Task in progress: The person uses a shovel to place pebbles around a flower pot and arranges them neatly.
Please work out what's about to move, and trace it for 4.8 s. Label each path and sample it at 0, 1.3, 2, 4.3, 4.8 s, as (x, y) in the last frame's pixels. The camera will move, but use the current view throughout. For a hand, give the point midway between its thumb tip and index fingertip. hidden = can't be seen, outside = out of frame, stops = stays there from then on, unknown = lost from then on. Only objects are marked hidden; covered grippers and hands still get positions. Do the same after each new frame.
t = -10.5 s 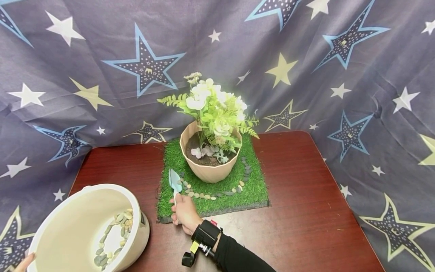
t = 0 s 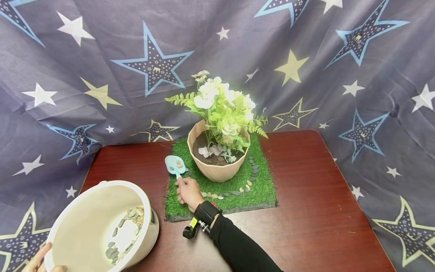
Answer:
light blue shovel with white handle: (176, 169) (179, 167) (180, 168) (164, 164) (140, 175)
cream plastic bucket: (103, 227) (103, 227) (103, 227) hidden (107, 218)
scoop of tan and gray pebbles: (178, 164) (182, 165) (185, 165) stops
right hand: (169, 181) (169, 177) (170, 177) (156, 179) (148, 194)

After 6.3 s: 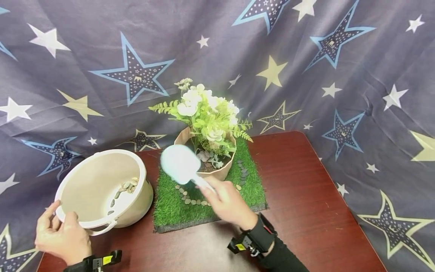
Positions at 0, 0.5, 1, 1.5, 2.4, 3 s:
light blue shovel with white handle: (186, 168) (258, 155) (295, 143) (290, 150) (278, 158) (279, 159)
right hand: (192, 187) (252, 173) (286, 161) (284, 160) (274, 167) (274, 167)

